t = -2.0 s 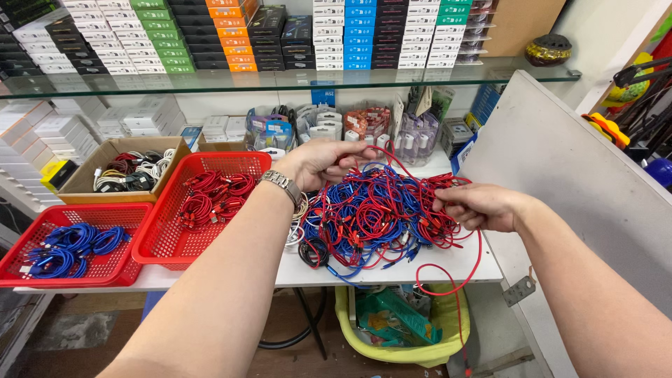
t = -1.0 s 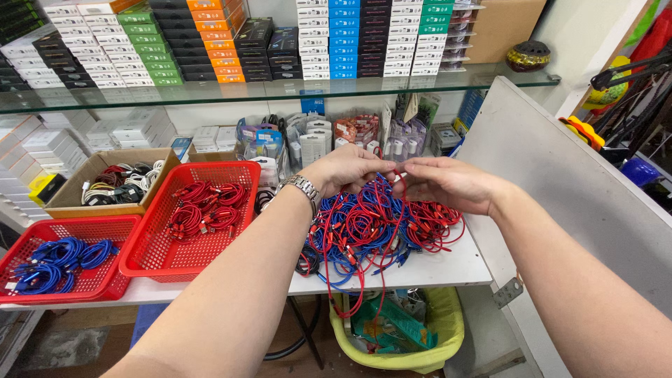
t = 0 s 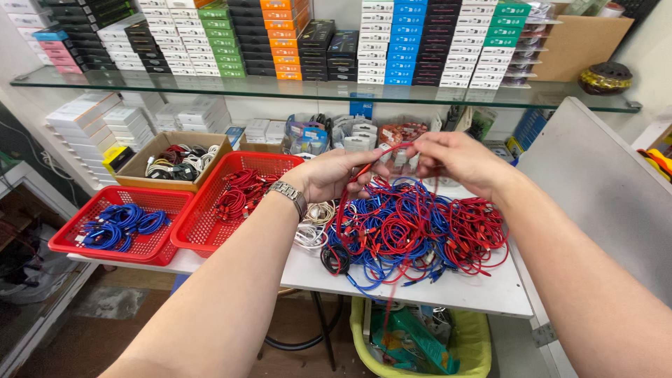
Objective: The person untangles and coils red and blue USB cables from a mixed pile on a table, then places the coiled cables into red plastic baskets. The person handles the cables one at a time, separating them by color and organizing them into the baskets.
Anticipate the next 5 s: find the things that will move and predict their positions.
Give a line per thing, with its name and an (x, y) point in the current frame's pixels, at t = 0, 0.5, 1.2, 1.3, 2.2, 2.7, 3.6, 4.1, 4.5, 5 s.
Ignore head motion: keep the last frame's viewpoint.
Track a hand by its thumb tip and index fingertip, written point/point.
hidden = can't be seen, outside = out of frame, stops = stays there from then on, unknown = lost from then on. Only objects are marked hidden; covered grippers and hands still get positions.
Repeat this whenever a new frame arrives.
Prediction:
red USB cable: (397, 148) (361, 136) (375, 128) (373, 136) (362, 151) (361, 179) (374, 171) (344, 170) (344, 190) (330, 164)
left hand: (376, 153)/(383, 175) (319, 104)/(331, 102) (348, 150)/(364, 166) (346, 133)/(367, 155) (344, 127)/(358, 145) (348, 174)/(344, 185) (366, 169)/(367, 189) (346, 132)/(359, 137) (348, 168)/(347, 191) (334, 132)/(342, 142)
right hand: (420, 143)/(413, 157) (406, 166)/(401, 173) (398, 114)/(392, 122) (395, 127)/(389, 134) (394, 132)/(390, 142) (375, 173)/(367, 186) (407, 158)/(400, 167) (351, 195)/(338, 201) (379, 165)/(373, 171) (339, 201)/(332, 203)

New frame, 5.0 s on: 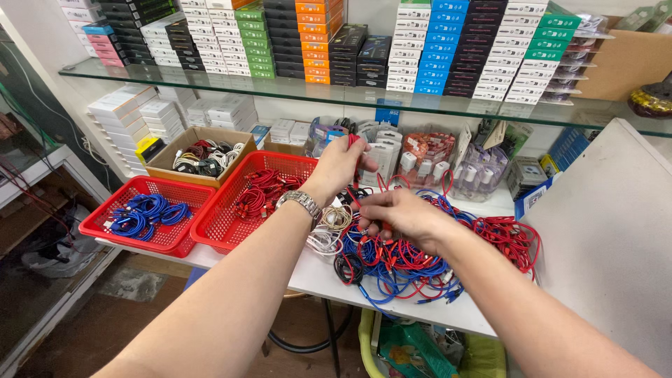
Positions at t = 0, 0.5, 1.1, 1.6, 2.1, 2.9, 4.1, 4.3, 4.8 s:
red USB cable: (355, 173) (368, 182) (377, 181) (380, 165) (374, 172) (327, 191) (296, 189) (281, 191) (281, 191)
left hand: (362, 142)/(369, 152) (368, 151)/(365, 170) (373, 173)/(380, 175) (373, 169)/(367, 168) (365, 169)/(369, 170) (317, 192)/(307, 182) (280, 184)/(276, 176) (308, 171)/(310, 165) (403, 177)/(402, 176)
right hand: (361, 212)/(354, 213) (398, 160)/(395, 162) (398, 182)/(398, 177) (390, 164)/(394, 156) (393, 185)/(373, 162) (335, 187)/(334, 180) (295, 191)/(307, 185) (318, 176)/(328, 169) (438, 194)/(439, 200)

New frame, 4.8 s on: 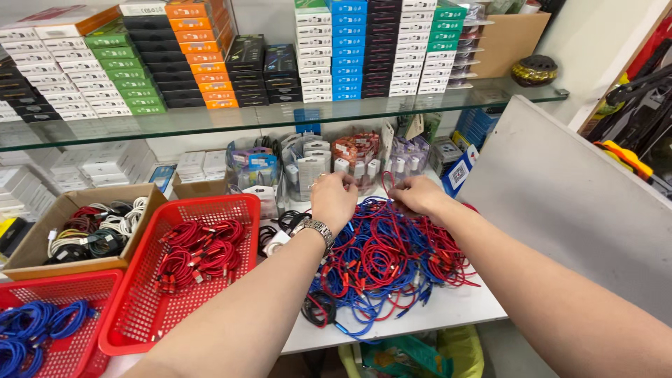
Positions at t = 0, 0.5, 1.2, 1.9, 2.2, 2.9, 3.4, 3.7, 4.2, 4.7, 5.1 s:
blue USB cable: hidden hidden (417, 219) (403, 161) (408, 146) (355, 122) (305, 202) (302, 206) (322, 217) (340, 230) (340, 207)
left hand: (353, 186)/(352, 185) (369, 202)/(366, 203) (343, 201)/(348, 209) (361, 187)/(364, 184) (427, 168)/(429, 172) (329, 160)/(336, 155) (283, 178)/(294, 187) (301, 201)/(315, 222) (301, 192)/(318, 214) (334, 163)/(347, 176) (341, 197)/(355, 195)
right hand: (390, 193)/(392, 199) (423, 181)/(420, 187) (422, 210)/(416, 213) (419, 147)/(413, 156) (419, 120)/(404, 131) (420, 128)/(411, 143) (371, 226)/(360, 232) (347, 189)/(336, 200) (355, 194)/(349, 186) (367, 229)/(356, 239) (346, 158)/(333, 162)

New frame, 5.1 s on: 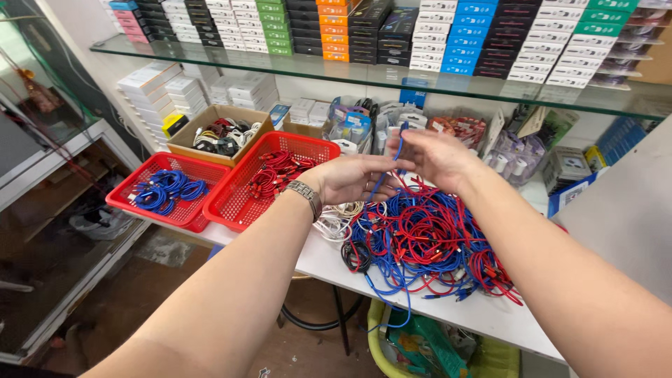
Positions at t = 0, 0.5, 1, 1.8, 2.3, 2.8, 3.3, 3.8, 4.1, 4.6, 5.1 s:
blue USB cable: (386, 173) (392, 143) (351, 160) (276, 224) (282, 241) (302, 269) (338, 255) (322, 247) (311, 251) (320, 265) (337, 223)
left hand: (389, 163)/(406, 168) (366, 142)/(364, 135) (294, 119)/(315, 119) (293, 228)/(301, 226) (222, 206)/(235, 211) (295, 245)/(291, 255) (331, 223)/(335, 230) (296, 208)/(312, 217) (305, 200)/(319, 207) (307, 216)/(335, 234) (285, 199)/(303, 216)
right hand: (407, 128)/(394, 131) (394, 137)/(377, 147) (396, 174)/(386, 184) (326, 239)/(320, 244) (327, 224)/(317, 226) (316, 261)/(302, 256) (346, 271)/(336, 269) (406, 277)/(401, 249) (340, 269)/(326, 282) (381, 276)/(359, 290) (409, 290)/(396, 290)

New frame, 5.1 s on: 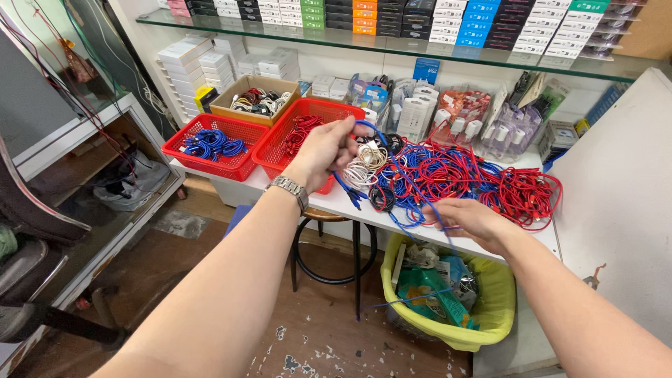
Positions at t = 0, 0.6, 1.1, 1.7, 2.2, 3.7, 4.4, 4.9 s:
blue USB cable: (383, 147) (412, 123) (350, 175) (401, 153) (371, 163) (379, 178) (373, 137) (383, 168)
left hand: (349, 119)/(360, 135) (370, 128)/(381, 144) (357, 116)/(369, 122) (395, 114)/(410, 130) (369, 136)/(375, 140) (381, 150)/(376, 159) (361, 98)/(384, 114) (378, 136)/(379, 154)
right hand: (436, 206)/(424, 210) (458, 123)/(448, 126) (351, 210)/(337, 222) (436, 144)/(434, 152) (409, 170)/(397, 184) (390, 196)/(375, 203) (382, 197)/(365, 204) (423, 151)/(420, 155)

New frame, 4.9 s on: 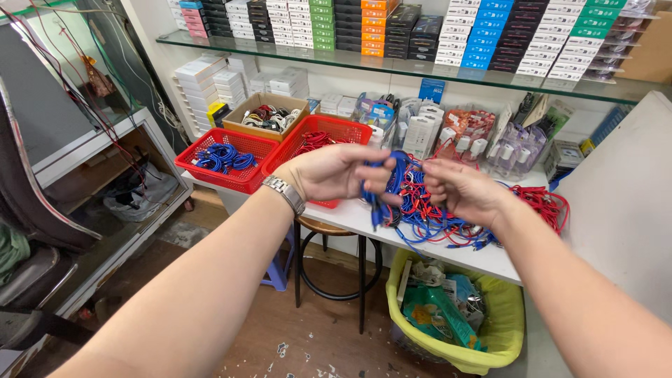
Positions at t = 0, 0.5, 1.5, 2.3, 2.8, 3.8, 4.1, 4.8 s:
blue USB cable: (386, 178) (370, 147) (418, 182) (381, 168) (307, 156) (241, 155) stops
left hand: (383, 148)/(383, 165) (380, 140)/(374, 152) (411, 184)/(415, 170) (370, 172)/(357, 163) (287, 155)/(290, 150) (227, 153)/(228, 151) (244, 135)/(243, 132) (373, 119)/(373, 123)
right hand: (425, 163)/(423, 167) (384, 172)/(374, 168) (421, 177)/(416, 172) (399, 167)/(393, 163) (325, 158)/(326, 153) (252, 160)/(258, 160) (250, 140)/(258, 141) (385, 127)/(385, 131)

